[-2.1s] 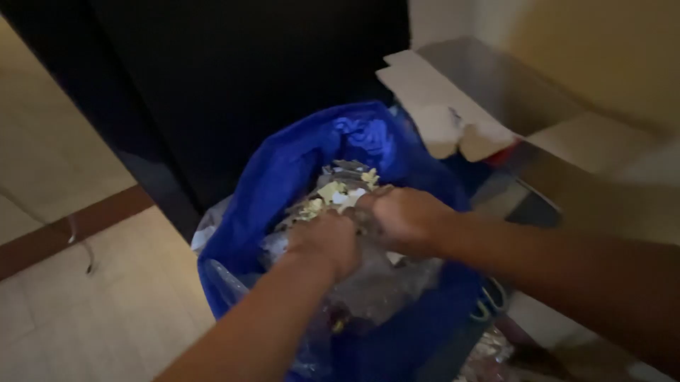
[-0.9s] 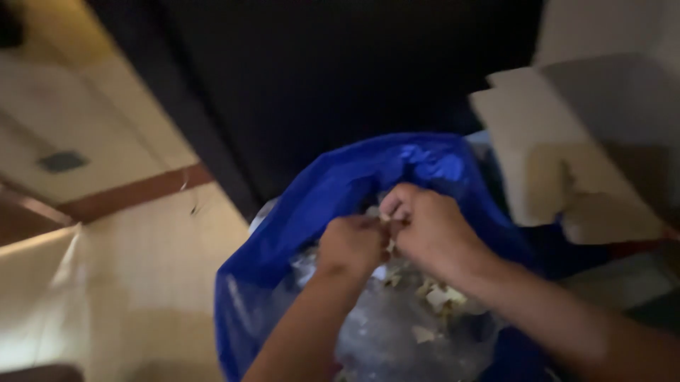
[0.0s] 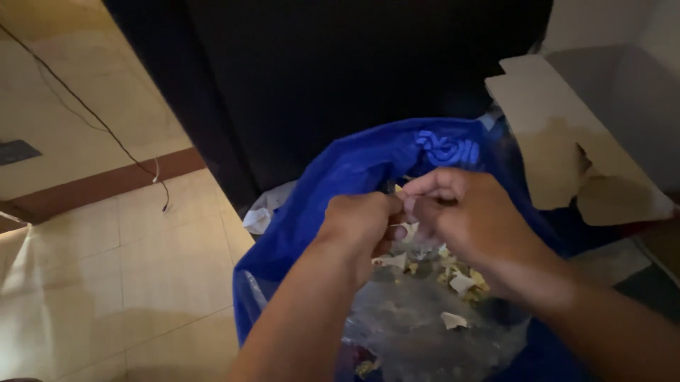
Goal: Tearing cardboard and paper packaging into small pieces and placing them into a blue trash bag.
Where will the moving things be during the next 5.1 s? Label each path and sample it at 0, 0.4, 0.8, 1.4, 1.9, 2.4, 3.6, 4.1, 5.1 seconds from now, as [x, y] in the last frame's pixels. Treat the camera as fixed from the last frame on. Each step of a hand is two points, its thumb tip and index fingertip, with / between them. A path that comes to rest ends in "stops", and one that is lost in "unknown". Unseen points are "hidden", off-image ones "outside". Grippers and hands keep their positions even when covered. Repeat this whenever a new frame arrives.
small pale paper scrap: [399, 193] [417, 190] [444, 178] [435, 157] [438, 166] [459, 169] [460, 137] [458, 133] [454, 139]
left hand: [402, 197]/[407, 211] [414, 176]/[418, 203] [438, 167]/[428, 181] [430, 157]/[428, 172] [438, 173]/[430, 189] [449, 176]/[442, 167] [455, 140]/[444, 158] [452, 136]/[451, 153] [444, 136]/[455, 155]
right hand: [408, 198]/[404, 199] [423, 177]/[419, 192] [450, 178]/[451, 198] [447, 157]/[443, 151] [446, 174]/[447, 167] [461, 170]/[451, 185] [474, 140]/[463, 130] [465, 143]/[461, 131] [468, 140]/[462, 137]

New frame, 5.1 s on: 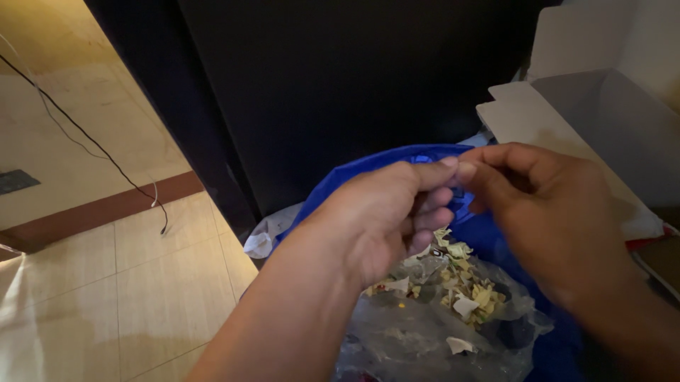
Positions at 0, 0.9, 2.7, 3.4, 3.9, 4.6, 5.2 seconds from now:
grey-brown cardboard piece: hidden hidden hidden hidden [407, 214] [407, 214] [425, 239]
left hand: [447, 165]/[459, 184] [444, 179]/[433, 200] [424, 251]/[410, 224] [399, 281]/[384, 262] [387, 291]/[373, 270] [386, 287]/[372, 264] [412, 260]/[389, 249]

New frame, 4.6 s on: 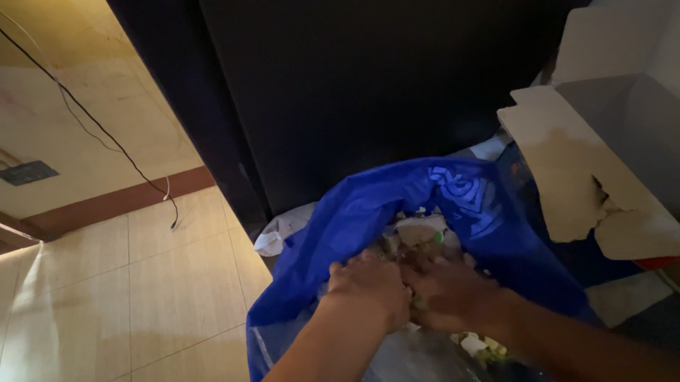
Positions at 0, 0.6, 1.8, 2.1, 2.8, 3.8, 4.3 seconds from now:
grey-brown cardboard piece: [419, 229] [438, 256] [472, 245] [469, 245] [442, 222] [461, 240] [456, 243]
left hand: [396, 307]/[381, 280] [424, 283]/[400, 267] [461, 229]/[449, 221] [444, 218]/[440, 216] [434, 223]/[425, 220] [448, 212]/[458, 235] [440, 214]/[454, 232]
right hand: [405, 319]/[391, 269] [442, 278]/[428, 269] [470, 214]/[468, 211] [468, 218]/[461, 216] [464, 220]/[450, 220] [463, 203]/[452, 237] [460, 217]/[468, 231]

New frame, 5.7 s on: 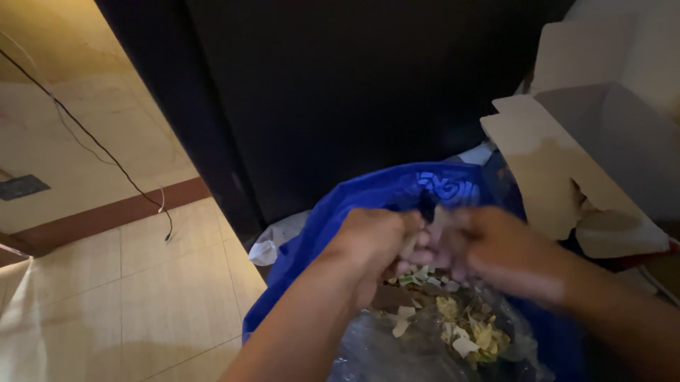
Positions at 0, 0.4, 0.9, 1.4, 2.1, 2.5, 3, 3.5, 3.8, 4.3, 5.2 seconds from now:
grey-brown cardboard piece: [427, 231] [433, 242] [431, 229] [444, 226] [429, 217] [441, 204] [423, 224] [448, 190] [440, 231] [430, 231] [463, 198]
left hand: [418, 218]/[427, 233] [431, 238]/[429, 243] [420, 221]/[431, 216] [433, 220]/[437, 226] [435, 192]/[442, 217] [445, 190]/[450, 209] [437, 190]/[439, 209] [456, 174]/[443, 203] [449, 189]/[455, 208] [450, 185]/[453, 207] [458, 197]/[449, 211]
right hand: [444, 239]/[442, 252] [431, 263]/[433, 276] [437, 209]/[433, 234] [451, 201]/[440, 214] [448, 186]/[440, 191] [455, 184]/[447, 189] [445, 186]/[442, 198] [460, 174]/[450, 189] [459, 170]/[451, 199] [467, 177]/[463, 193] [477, 189]/[473, 217]

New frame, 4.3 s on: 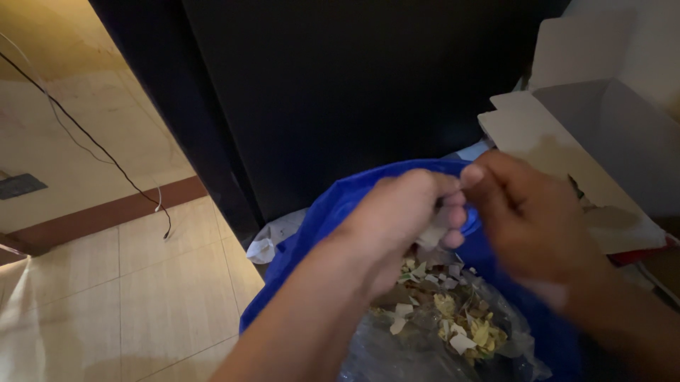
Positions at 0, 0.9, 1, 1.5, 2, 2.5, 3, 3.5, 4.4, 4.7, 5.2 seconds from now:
grey-brown cardboard piece: [433, 229] [467, 196] [455, 183] [422, 223] [447, 191] [470, 162] hidden hidden [451, 172] [461, 189] [454, 178]
left hand: [454, 182]/[458, 205] [463, 194]/[454, 209] [451, 185]/[445, 210] [441, 167]/[439, 191] [475, 138]/[467, 167] [472, 160]/[459, 188] [434, 218]/[416, 156] [433, 210]/[390, 159] [450, 186]/[428, 176] [455, 164]/[457, 180] [451, 162]/[456, 169]
right hand: [472, 175]/[467, 191] [482, 187]/[477, 216] [471, 181]/[472, 213] [460, 167]/[461, 169] [483, 171]/[468, 164] [490, 160]/[467, 187] unknown

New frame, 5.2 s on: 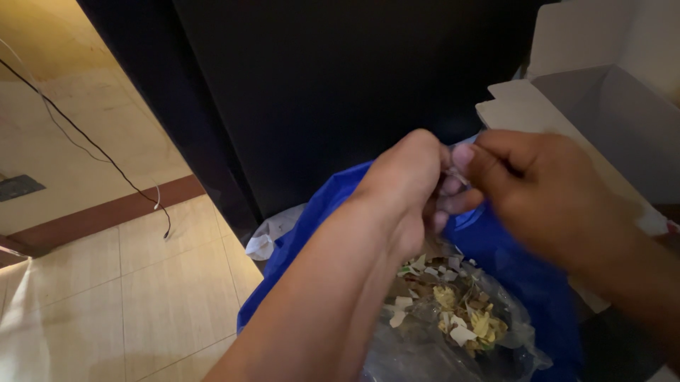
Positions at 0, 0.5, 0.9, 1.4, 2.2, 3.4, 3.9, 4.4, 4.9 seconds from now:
grey-brown cardboard piece: [453, 176] [470, 142] [444, 187] [453, 201] [441, 189] [456, 179] [463, 172] [475, 166] [487, 160]
left hand: [449, 159]/[454, 167] [446, 138]/[461, 157] [430, 167]/[444, 179] [417, 181]/[427, 190] [436, 167]/[434, 204] [456, 173]/[457, 201] [457, 159]/[458, 191] [473, 154]/[462, 199] [488, 152]/[466, 191]
right hand: [460, 158]/[460, 182] [465, 147]/[466, 193] [450, 159]/[453, 191] [451, 208]/[437, 230] [448, 201]/[444, 181] [476, 183]/[475, 166] [483, 171]/[469, 174] [483, 168]/[481, 159] [498, 164]/[492, 166]

